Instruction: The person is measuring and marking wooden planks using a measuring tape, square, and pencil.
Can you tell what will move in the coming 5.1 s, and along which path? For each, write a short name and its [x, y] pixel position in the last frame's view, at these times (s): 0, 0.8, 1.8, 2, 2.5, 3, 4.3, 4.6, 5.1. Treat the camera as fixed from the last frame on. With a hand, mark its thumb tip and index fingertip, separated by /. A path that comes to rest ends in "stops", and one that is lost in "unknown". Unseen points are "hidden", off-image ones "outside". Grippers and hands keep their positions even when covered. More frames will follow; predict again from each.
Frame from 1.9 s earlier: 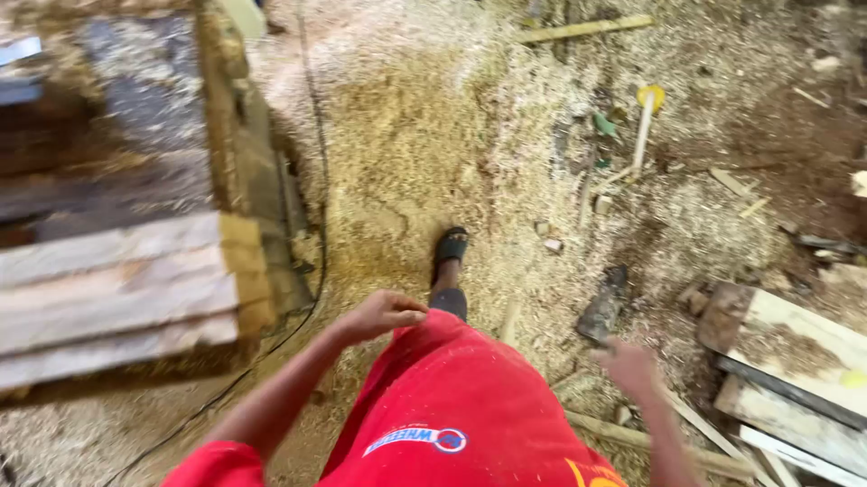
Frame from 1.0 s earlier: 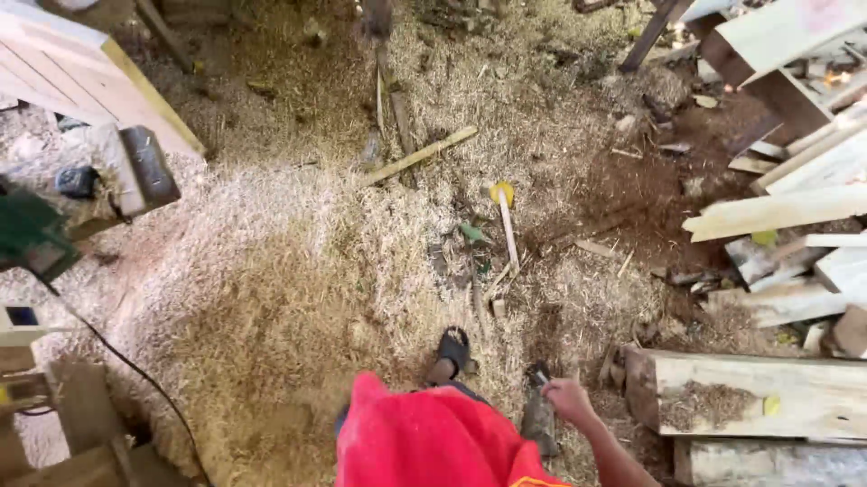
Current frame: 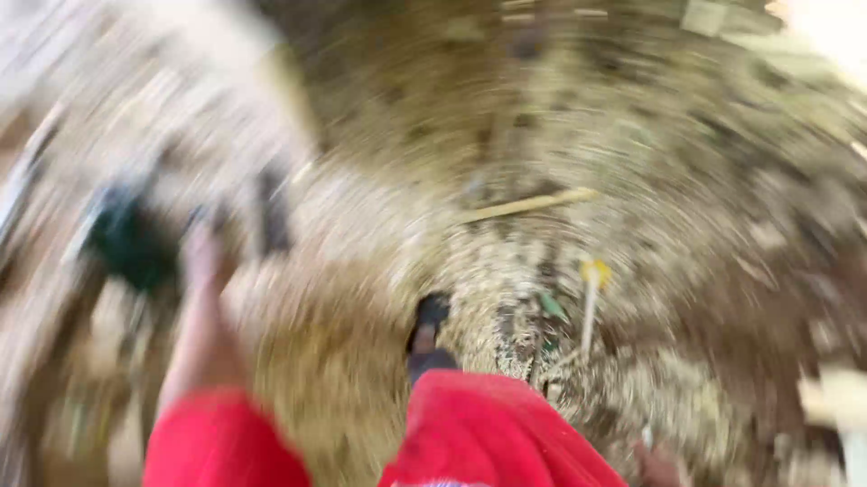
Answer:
black tape measure with green blade: [201, 221] [318, 174] outside outside outside outside outside outside outside
white pen with black tip: [646, 437] [630, 404] outside outside outside outside outside outside outside
left hand: [226, 246]/[217, 231] [327, 134]/[321, 146] outside outside outside outside outside outside outside
right hand: [634, 443]/[638, 459] [615, 401]/[615, 416] outside outside outside outside outside outside outside

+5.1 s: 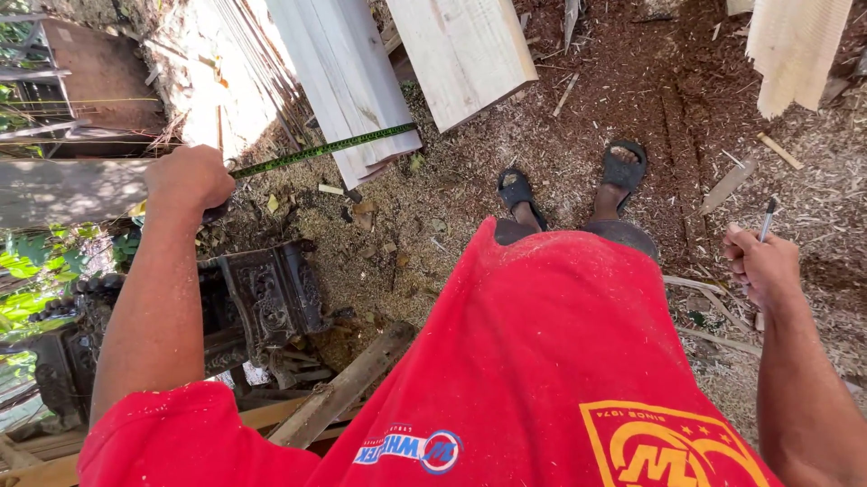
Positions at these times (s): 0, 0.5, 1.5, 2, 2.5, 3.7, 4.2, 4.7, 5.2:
black tape measure with green blade: [214, 210] [219, 227] [274, 207] [287, 221] [261, 246] [328, 220] [299, 192] [286, 175] [312, 167]
white pen with black tip: [767, 221] [778, 233] [641, 256] [572, 205] [388, 132] [312, 191] [296, 165] [290, 148] [312, 141]
left hand: [215, 182]/[209, 174] [223, 210]/[220, 205] [264, 187]/[262, 191] [298, 200]/[303, 202] [262, 210]/[275, 227] [274, 181]/[287, 177] [355, 154]/[361, 147] [382, 147]/[387, 141] [363, 150]/[375, 142]
right hand: [730, 229]/[728, 243] [740, 237]/[737, 252] [614, 257]/[612, 275] [551, 208]/[554, 224] [374, 142]/[393, 150] [310, 205]/[323, 214] [293, 179]/[307, 170] [288, 165]/[305, 163] [314, 157]/[321, 164]

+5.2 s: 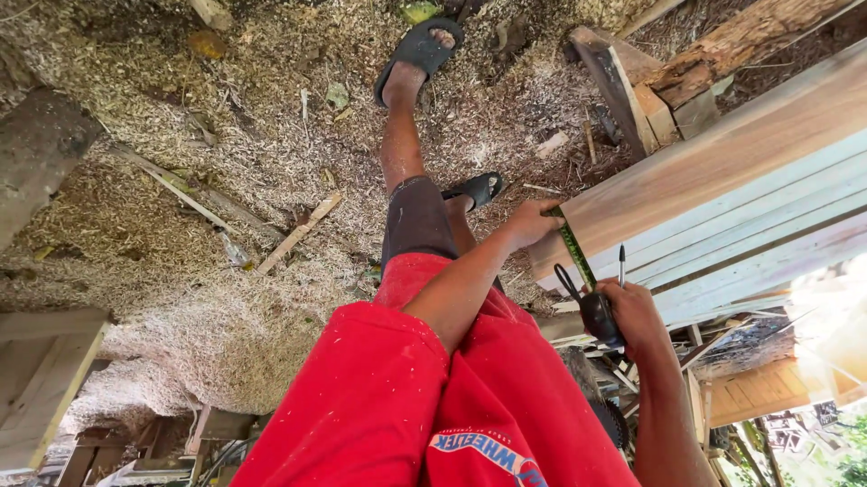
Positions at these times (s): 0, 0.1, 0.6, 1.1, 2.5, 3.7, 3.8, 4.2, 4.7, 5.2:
black tape measure with green blade: [599, 317] [598, 311] [591, 308] [584, 298] [595, 425] [643, 395] [625, 392] [581, 432] [560, 404] [571, 353]
white pen with black tip: [622, 266] [618, 263] [613, 260] [607, 251] hidden hidden hidden hidden [734, 369] [754, 405]
left hand: [561, 220]/[560, 202] [564, 223]/[560, 202] [565, 224]/[564, 209] [557, 206]/[557, 191] [644, 419]/[636, 407] [664, 406]/[657, 394] [645, 397]/[634, 390] [611, 415]/[597, 415] [582, 388]/[572, 387] [598, 340]/[590, 341]
right hand: [603, 287]/[589, 292] [601, 280]/[588, 290] [601, 280]/[590, 291] [597, 271]/[589, 283] [626, 421]/[617, 411] [789, 451]/[774, 446] [823, 455]/[807, 448] [801, 388]/[780, 384] [718, 371]/[712, 373] [737, 407]/[728, 399]

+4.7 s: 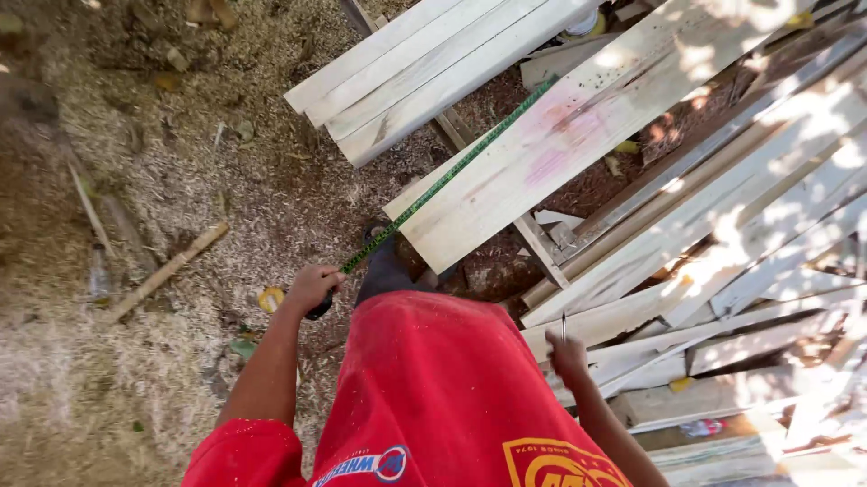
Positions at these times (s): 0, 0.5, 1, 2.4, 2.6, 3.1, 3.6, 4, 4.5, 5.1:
black tape measure with green blade: [320, 304] [352, 265] [368, 249] [337, 274] [344, 257] [350, 257] [361, 240] [359, 249] [356, 260] [373, 239]
white pen with black tip: [564, 327] [555, 311] [531, 274] [462, 170] [474, 164] [472, 165] [468, 164] [443, 188] [446, 184] [461, 170]
left hand: [343, 274]/[339, 286] [376, 240]/[373, 249] [387, 222]/[389, 228] [347, 240]/[346, 251] [350, 230]/[346, 240] [354, 229]/[345, 237] [375, 215]/[368, 230] [392, 207]/[387, 216] [360, 230]/[360, 232] [370, 215]/[379, 206]
right hand: [546, 332]/[547, 345] [535, 314]/[534, 321] [518, 276]/[513, 276] [460, 173]/[455, 151] [473, 170]/[465, 148] [473, 171]/[459, 151] [467, 172]/[462, 151] [446, 192]/[438, 162] [448, 188]/[438, 161] [462, 175]/[450, 150]

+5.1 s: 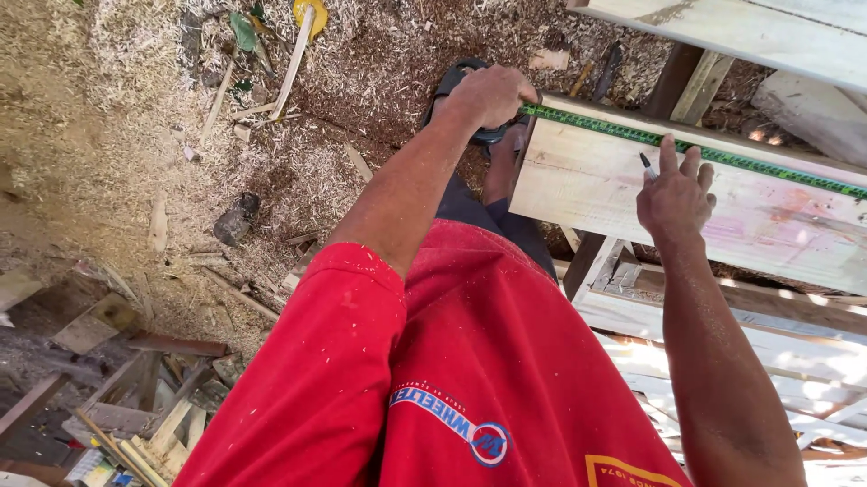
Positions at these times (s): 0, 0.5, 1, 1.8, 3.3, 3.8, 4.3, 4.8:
black tape measure with green blade: [490, 131] [496, 134] [502, 138] [499, 137] [497, 138] [499, 140] [510, 137] [496, 132]
white pen with black tip: [649, 168] [650, 168] [653, 166] [659, 172] [663, 273] [794, 324] outside outside
left hand: [518, 105]/[535, 104] [531, 105]/[535, 104] [529, 104]/[537, 103] [534, 101]/[541, 101] [524, 106]/[528, 106] [538, 110]/[539, 102] [546, 102]/[545, 96] [526, 99]/[524, 97]
right hand: [644, 175]/[668, 135] [645, 175]/[669, 133] [645, 172]/[674, 132] [649, 174]/[675, 150] [683, 252]/[644, 264] [782, 317]/[789, 319] outside outside

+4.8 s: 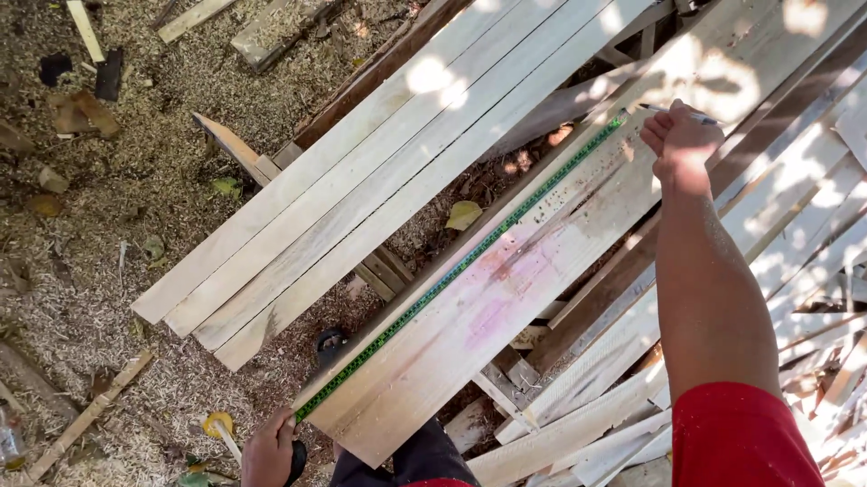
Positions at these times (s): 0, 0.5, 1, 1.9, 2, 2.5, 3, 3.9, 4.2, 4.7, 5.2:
white pen with black tip: [680, 114] [676, 114] [683, 122] [710, 127] [696, 164] [489, 312] [431, 330] [575, 293] [601, 218] [577, 202] [576, 212]
right hand: [680, 101]/[670, 109] [671, 99]/[663, 108] [678, 99]/[669, 106] [704, 99]/[689, 105] [692, 139]/[683, 146] [479, 290]/[481, 276] [416, 356]/[417, 329] [562, 284]/[548, 284] [577, 205]/[566, 218] [545, 199]/[554, 195] [544, 213]/[547, 210]

